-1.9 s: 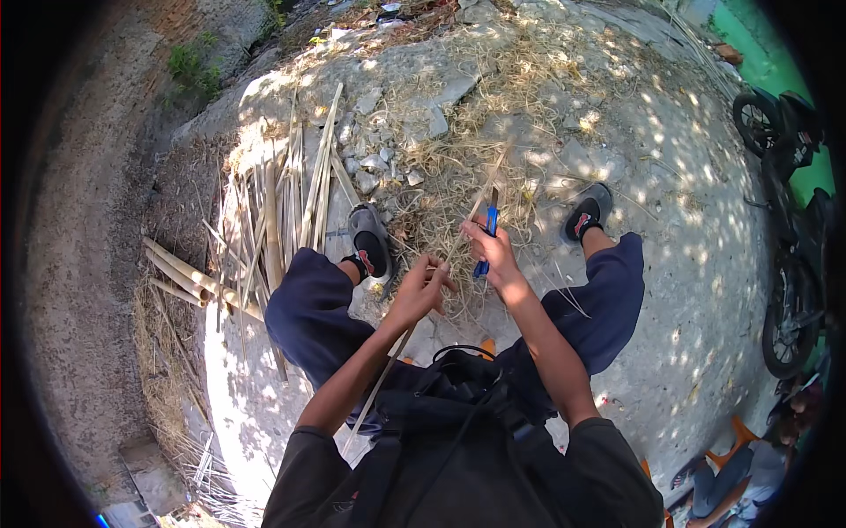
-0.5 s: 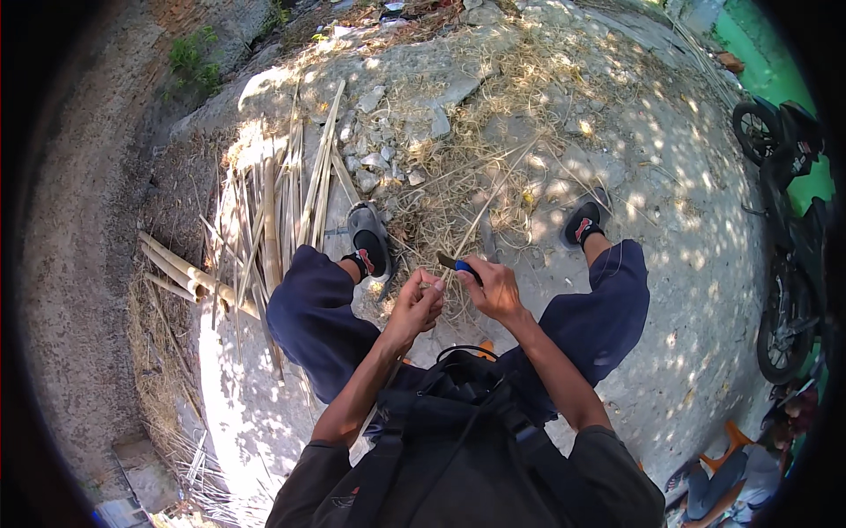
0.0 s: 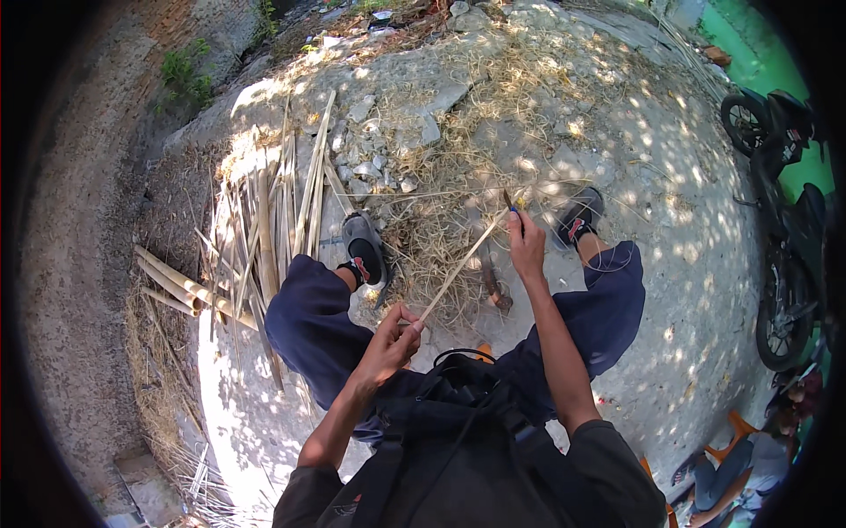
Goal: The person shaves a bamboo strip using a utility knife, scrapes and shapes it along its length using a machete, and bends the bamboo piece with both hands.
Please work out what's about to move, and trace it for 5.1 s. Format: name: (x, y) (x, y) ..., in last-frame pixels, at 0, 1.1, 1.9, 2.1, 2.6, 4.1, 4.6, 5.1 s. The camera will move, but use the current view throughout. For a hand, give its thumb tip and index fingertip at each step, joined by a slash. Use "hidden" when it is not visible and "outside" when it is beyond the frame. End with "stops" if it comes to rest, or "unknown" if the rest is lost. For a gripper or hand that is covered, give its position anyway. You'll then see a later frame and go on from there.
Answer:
long thin bamboo strip: (478, 242) (258, 182) (473, 118) (510, 108) (540, 132) (562, 118) (580, 121) (596, 114)
blue utility knife: (514, 213) (465, 242) (484, 217) (501, 208) (517, 206) (536, 190) (551, 186) (564, 176)
left hand: (422, 323)/(416, 326) (394, 235)/(400, 223) (452, 242)/(433, 222) (472, 254)/(456, 230) (474, 267)/(465, 243) (458, 266)/(458, 241) (459, 256)/(466, 235) (468, 239)/(472, 224)
right hand: (512, 213)/(512, 222) (454, 255)/(455, 238) (469, 213)/(470, 212) (487, 202)/(483, 204) (508, 196)/(503, 196) (521, 177)/(519, 176) (533, 174)/(534, 173) (544, 164)/(541, 166)

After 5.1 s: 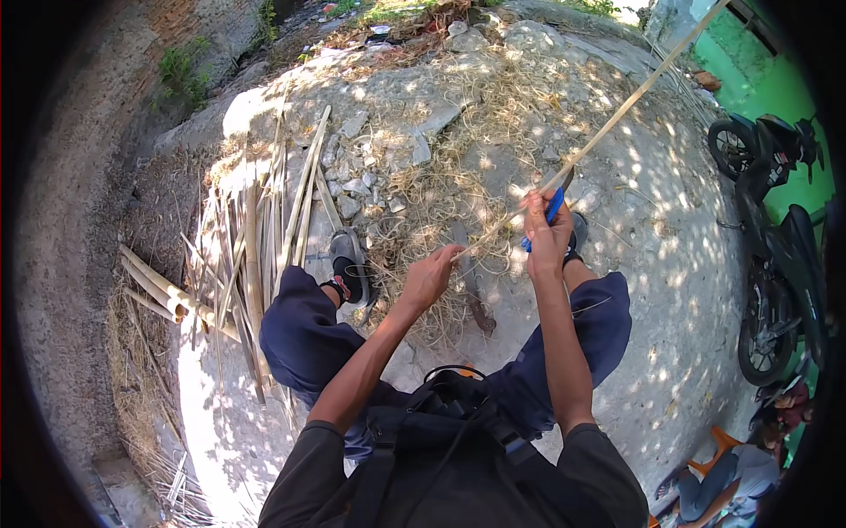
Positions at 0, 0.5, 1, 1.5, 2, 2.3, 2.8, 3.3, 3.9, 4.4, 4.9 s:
long thin bamboo strip: (588, 145) (588, 129) (564, 135) (533, 129) (529, 148) (534, 148) (534, 145) (536, 141) (462, 130) (502, 140) (474, 188)
blue utility knife: (554, 206) (549, 188) (530, 213) (487, 254) (491, 249) (498, 249) (501, 247) (490, 249) (505, 227) (482, 224) (479, 223)
left hand: (456, 264)/(460, 249) (436, 247)/(436, 229) (450, 278)/(453, 259) (452, 288)/(437, 234) (451, 268)/(458, 269) (458, 274)/(461, 273) (463, 270)/(463, 271) (461, 271)/(453, 272) (436, 260)/(435, 263) (445, 276)/(452, 282) (449, 276)/(462, 285)
right hand: (535, 194)/(533, 195) (529, 175)/(530, 175) (506, 205)/(506, 205) (470, 250)/(470, 248) (473, 246)/(472, 241) (472, 248)/(478, 243) (472, 249)/(479, 245) (463, 254)/(467, 250) (485, 230)/(482, 217) (453, 235)/(450, 228) (453, 234)/(449, 227)

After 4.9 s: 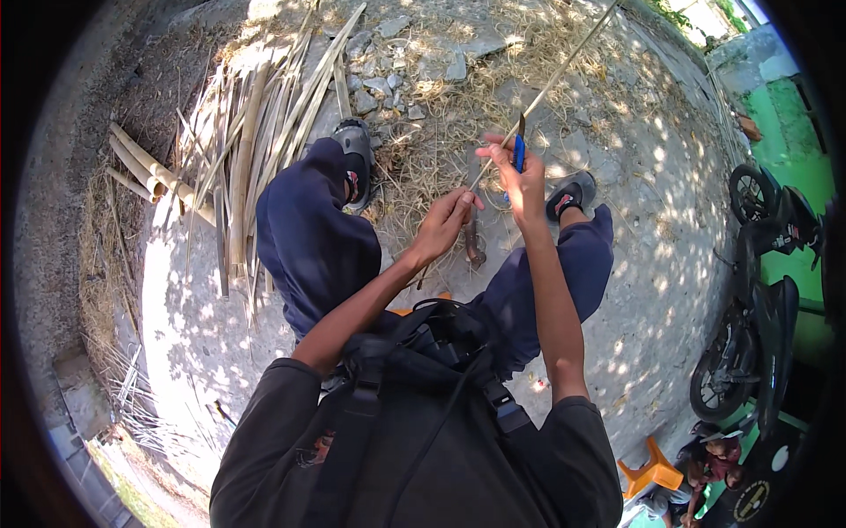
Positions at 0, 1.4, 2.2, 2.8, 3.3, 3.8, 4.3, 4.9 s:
long thin bamboo strip: (525, 115) (534, 121) (556, 117) (572, 111) (579, 109) (552, 92) (545, 92) (568, 114)
blue utility knife: (520, 150) (486, 194) (533, 157) (538, 169) (527, 174) (507, 180) (500, 184) (536, 173)
left hand: (471, 194)/(480, 208) (462, 202)/(461, 199) (458, 209)/(456, 206) (459, 209)/(456, 208) (469, 195)/(469, 185) (465, 190)/(467, 192) (467, 196)/(468, 193) (475, 205)/(470, 198)
right hand: (491, 151)/(486, 145) (483, 200)/(492, 191) (533, 161)/(541, 162) (509, 164)/(515, 157) (497, 172)/(498, 167) (496, 180)/(498, 168) (489, 187)/(496, 178) (510, 169)/(512, 169)

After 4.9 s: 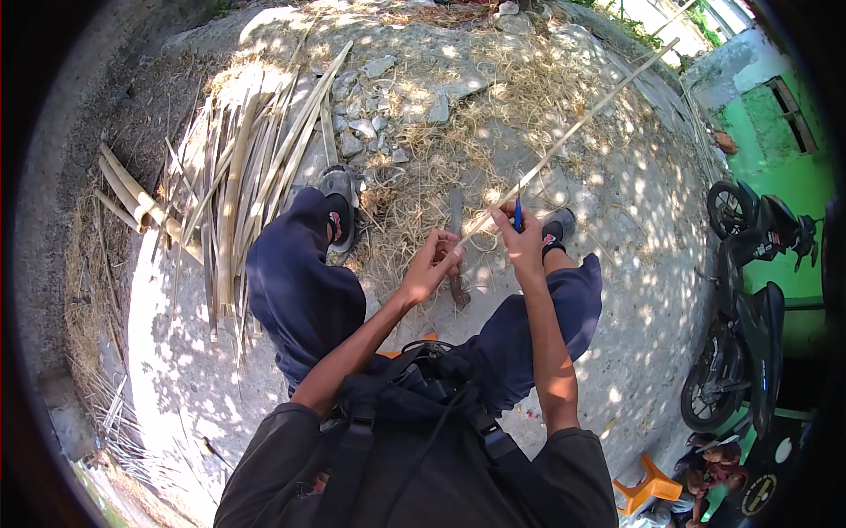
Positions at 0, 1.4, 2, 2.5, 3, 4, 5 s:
long thin bamboo strip: (549, 156) (519, 145) (511, 167) (525, 157) (541, 172) (553, 132) (555, 128)
blue utility knife: (518, 215) (470, 236) (468, 239) (467, 235) (521, 201) (500, 223) (484, 226)
right hand: (494, 212)/(496, 211) (467, 241)/(477, 235) (465, 244)/(474, 239) (466, 241)/(475, 237) (519, 204)/(526, 205) (478, 220)/(478, 221) (478, 230)/(489, 225)

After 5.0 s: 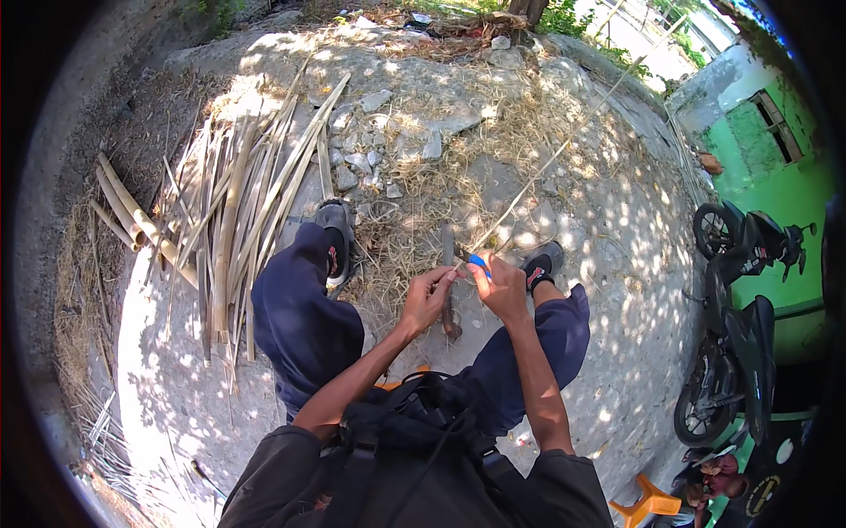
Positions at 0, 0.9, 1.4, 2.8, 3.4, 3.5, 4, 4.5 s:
long thin bamboo strip: (545, 168) (547, 173) (534, 177) (533, 182) (533, 176) (532, 178) (554, 191) (506, 156)
blue utility knife: (477, 263) (523, 216) (515, 241) (514, 222) (511, 219) (509, 223) (572, 212) (516, 216)
left hand: (453, 275)/(462, 277) (447, 270)/(455, 275) (445, 273)/(453, 275) (443, 271)/(448, 275) (444, 266)/(449, 271) (445, 270)/(447, 269) (447, 292)/(434, 266) (436, 216)/(430, 233)
right hand: (471, 266)/(481, 262) (521, 218)/(532, 224) (516, 220)/(503, 240) (507, 224)/(517, 218) (508, 218)/(505, 223) (509, 220)/(498, 227) (575, 193)/(562, 193) (513, 212)/(510, 205)

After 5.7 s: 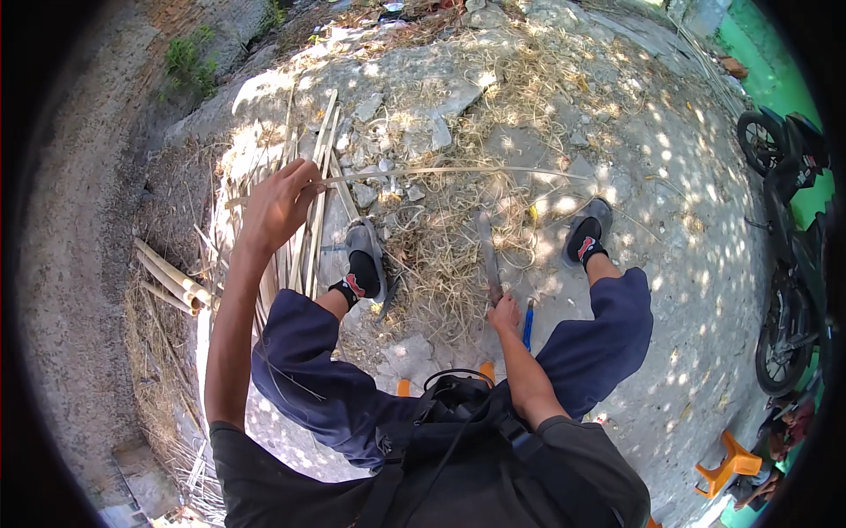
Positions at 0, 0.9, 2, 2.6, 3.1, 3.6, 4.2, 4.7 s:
long thin bamboo strip: (416, 172) (261, 142) (290, 144) (307, 147) (317, 161) (334, 164) (316, 170) (326, 170)
machete with wooden handle: (490, 264) (524, 260) (391, 228) (401, 231) (412, 233) (416, 238) (415, 266) (411, 245)
left hand: (318, 186)/(311, 181) (159, 117)/(163, 118) (239, 82)/(240, 100) (244, 80)/(251, 91) (248, 85)/(257, 94) (270, 77)/(276, 88) (252, 86)/(256, 97) (249, 86)/(262, 93)
right hand: (490, 308)/(505, 295) (514, 268)/(515, 275) (416, 287)/(416, 295) (422, 286)/(426, 291) (432, 276)/(425, 290) (427, 276)/(430, 269) (426, 298)/(435, 291) (425, 297)/(429, 289)

